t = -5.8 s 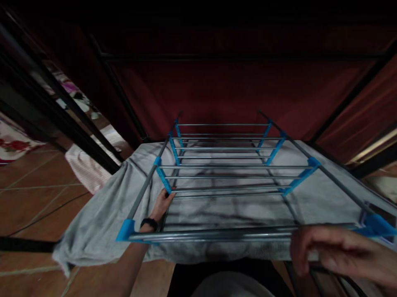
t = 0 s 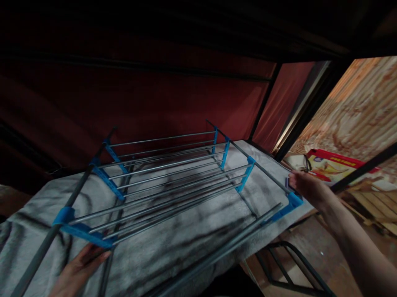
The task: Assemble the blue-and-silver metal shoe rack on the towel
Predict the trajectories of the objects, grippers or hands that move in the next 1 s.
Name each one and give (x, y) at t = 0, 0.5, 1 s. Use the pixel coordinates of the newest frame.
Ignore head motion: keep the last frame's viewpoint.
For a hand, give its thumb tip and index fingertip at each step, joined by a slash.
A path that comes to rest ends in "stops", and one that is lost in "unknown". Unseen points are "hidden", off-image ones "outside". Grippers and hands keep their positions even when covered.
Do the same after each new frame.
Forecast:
right hand: (298, 175)/(292, 174) (243, 194)/(239, 192) (238, 194)/(237, 193)

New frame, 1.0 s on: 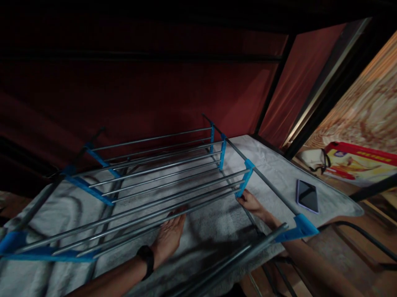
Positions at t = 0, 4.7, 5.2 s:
blue-and-silver metal shoe rack: (174, 196) (181, 201) (176, 199)
left hand: (177, 230)/(187, 214) (97, 267)/(93, 264) (100, 262)/(94, 261)

